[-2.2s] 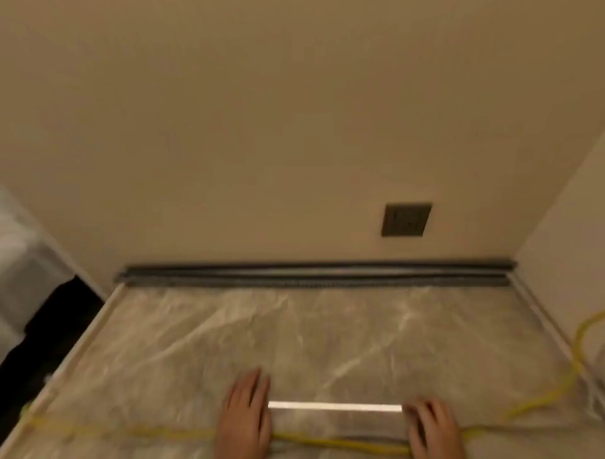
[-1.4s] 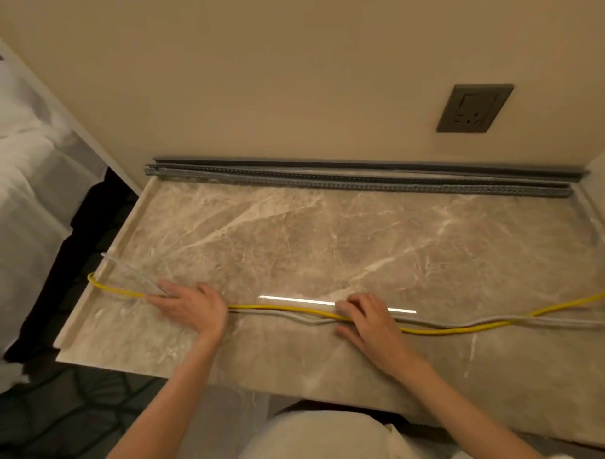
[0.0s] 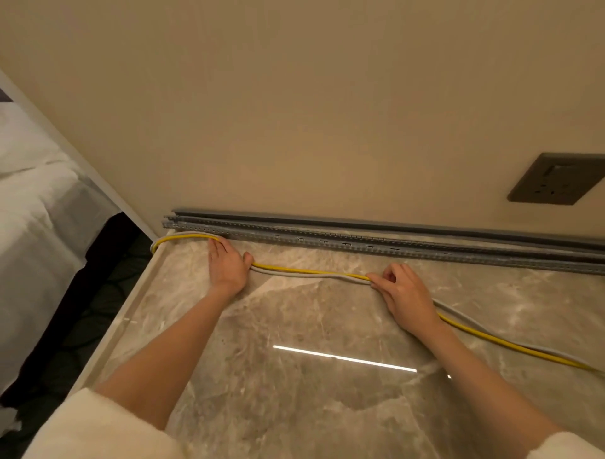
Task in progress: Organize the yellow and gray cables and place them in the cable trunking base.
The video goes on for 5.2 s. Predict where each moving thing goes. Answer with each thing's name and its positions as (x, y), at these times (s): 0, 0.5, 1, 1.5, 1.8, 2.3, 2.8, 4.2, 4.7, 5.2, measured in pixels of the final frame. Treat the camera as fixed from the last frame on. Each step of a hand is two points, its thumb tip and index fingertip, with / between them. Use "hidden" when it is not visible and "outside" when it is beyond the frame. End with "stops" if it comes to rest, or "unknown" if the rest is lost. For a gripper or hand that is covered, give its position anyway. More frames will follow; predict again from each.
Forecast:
yellow and gray cables: (359, 278) (365, 276) (404, 290) (399, 276) (402, 262) (414, 237) (425, 233) (425, 247) (413, 247) (419, 249)
left hand: (245, 253)/(218, 239) (265, 260)/(226, 251) (375, 295)/(376, 270) (394, 273)/(391, 270) (397, 258)/(396, 257) (394, 241)/(405, 233) (404, 236)/(416, 229) (416, 257)/(414, 250) (471, 272)/(470, 255) (543, 282)/(547, 255)
right hand: (375, 287)/(369, 275) (378, 284)/(379, 275) (454, 317)/(466, 304) (554, 316)/(556, 308) (566, 304)/(579, 305) (599, 266)/(590, 259) (595, 251)/(589, 247) (590, 248)/(600, 254) (582, 258)/outside (576, 260)/outside

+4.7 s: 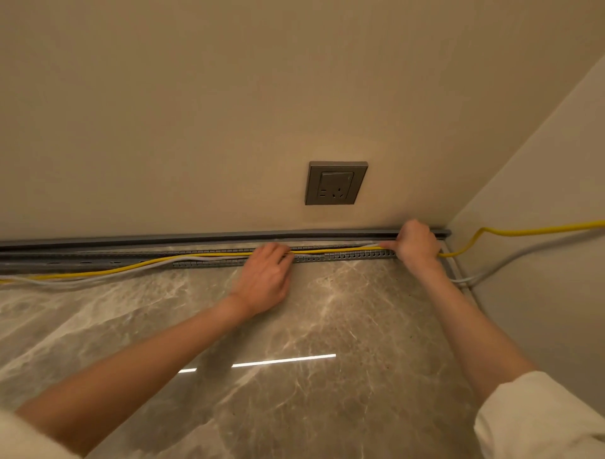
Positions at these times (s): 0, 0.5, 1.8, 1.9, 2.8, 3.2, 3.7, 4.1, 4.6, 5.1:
yellow and gray cables: (241, 255) (252, 255) (252, 255) (251, 255) (250, 255) (252, 253) (252, 254) (253, 253) (235, 258) (221, 259)
left hand: (289, 273)/(290, 256) (351, 271)/(354, 246) (352, 271)/(356, 245) (351, 271)/(357, 245) (352, 271)/(357, 245) (350, 271)/(355, 246) (351, 272)/(357, 245) (350, 270)/(357, 245) (274, 275)/(283, 253) (164, 275)/(164, 256)
right hand: (378, 245)/(400, 243) (376, 247)/(400, 240) (439, 253)/(441, 251) (446, 250)/(450, 245) (436, 247)/(433, 249) (430, 259)/(436, 242) (429, 269)/(437, 244) (418, 278)/(423, 248) (347, 292)/(350, 253) (260, 291)/(253, 250)

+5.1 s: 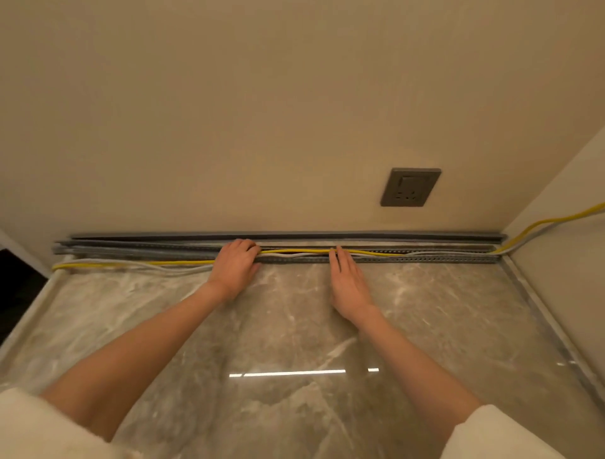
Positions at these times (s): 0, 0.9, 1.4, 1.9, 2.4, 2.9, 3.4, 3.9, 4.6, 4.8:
yellow and gray cables: (307, 252) (304, 252) (308, 253) (304, 253) (291, 252) (279, 252) stops
left hand: (261, 263)/(259, 249) (271, 252)/(272, 248) (270, 248)/(272, 251) (264, 249)/(271, 248) (195, 255)/(194, 244) (107, 266)/(109, 259) (59, 267)/(68, 259) (48, 236)/(57, 233) (65, 238)/(68, 244) (55, 242)/(70, 241)
right hand: (340, 280)/(336, 244) (338, 264)/(335, 248) (333, 276)/(327, 254) (327, 276)/(324, 252) (266, 272)/(256, 245) (218, 273)/(201, 255) (205, 256)/(201, 252) (197, 256)/(200, 254) (202, 247)/(202, 250) (216, 257)/(207, 252)

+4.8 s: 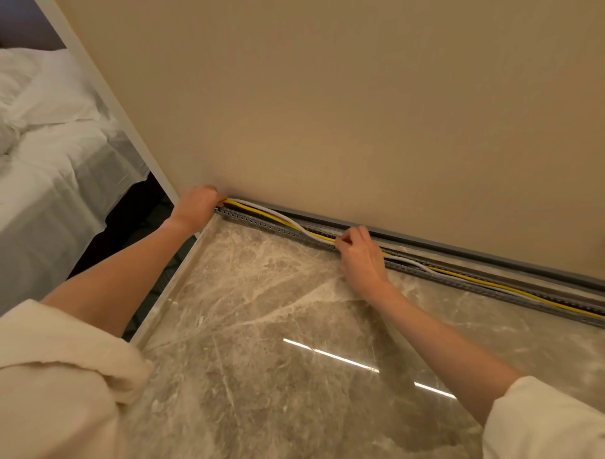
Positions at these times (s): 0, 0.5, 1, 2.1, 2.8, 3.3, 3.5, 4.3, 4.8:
yellow and gray cables: (425, 268) (419, 267) (399, 262) (382, 257) (380, 258) (381, 258) (383, 258) (384, 258) (431, 270)
left hand: (210, 202)/(220, 203) (214, 203)/(220, 204) (221, 200)/(220, 203) (203, 212)/(201, 205) (204, 222)/(208, 220) (190, 199)/(197, 203) (189, 198)/(198, 199) (202, 213)/(211, 208) (253, 222)/(254, 209)
right hand: (354, 255)/(344, 245) (317, 246)/(307, 224) (293, 237)/(292, 241) (265, 219)/(255, 215) (264, 218)/(253, 211) (267, 219)/(257, 215) (267, 220)/(256, 214) (275, 227)/(249, 203) (381, 264)/(374, 231)

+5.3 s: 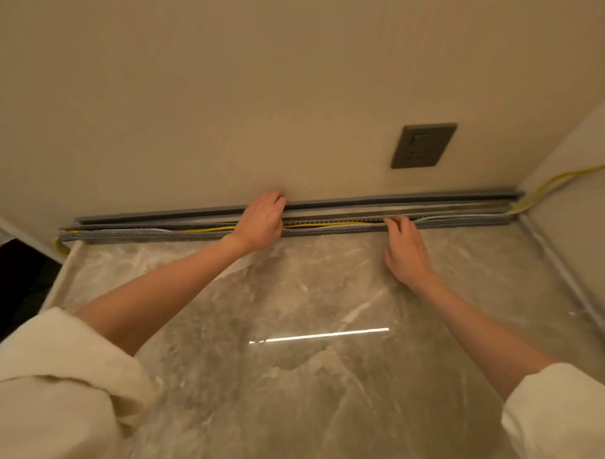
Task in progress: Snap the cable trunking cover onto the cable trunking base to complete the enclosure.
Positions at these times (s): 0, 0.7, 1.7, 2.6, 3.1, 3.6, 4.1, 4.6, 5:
gray slotted trunking base: (298, 229) (298, 229) (298, 229) (298, 229) (267, 244) (264, 242) (261, 239) stops
gray trunking cover strip: (302, 204) (299, 206) (283, 207) (293, 222) (299, 221) stops
left hand: (276, 217)/(283, 201) (365, 210)/(359, 200) (330, 206)/(337, 204) (430, 220)/(425, 214) (433, 223)/(426, 219) (433, 221)/(427, 216) (441, 217)/(434, 212) (449, 214)/(436, 210) (454, 214)/(448, 200)
right hand: (393, 247)/(390, 221) (474, 240)/(478, 218) (474, 205)/(466, 194) (485, 224)/(493, 206) (518, 237)/(516, 227) (524, 203)/(518, 204) (541, 204)/(530, 207) (542, 201)/(531, 204) (543, 200)/(532, 198)

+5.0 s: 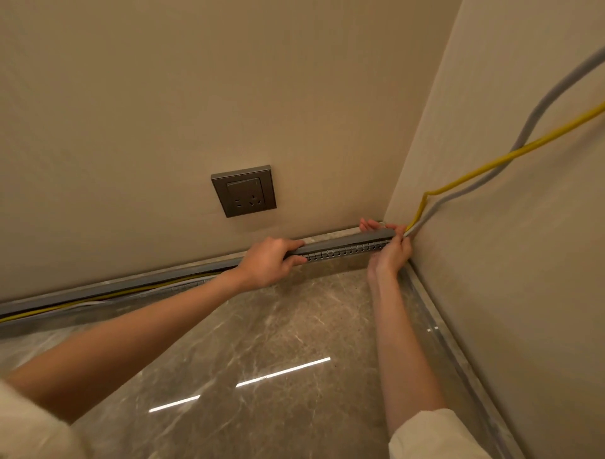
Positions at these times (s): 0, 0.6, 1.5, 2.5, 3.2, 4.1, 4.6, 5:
gray slotted trunking base: (151, 292) (141, 298) (145, 296) (160, 298) (150, 313) (39, 332) (88, 311) (96, 312)
gray trunking cover strip: (151, 278) (147, 278) (147, 278) (162, 281) (154, 297) (26, 316) (84, 302) (83, 303)
left hand: (306, 256)/(305, 239) (305, 255)/(299, 257) (302, 254)/(296, 243) (304, 265)/(307, 246) (268, 277)/(263, 259) outside outside outside
right hand: (400, 226)/(386, 227) (404, 222)/(382, 233) (413, 224)/(383, 235) (397, 232)/(376, 236) (358, 262)/(362, 265) (22, 305)/(18, 301) outside outside

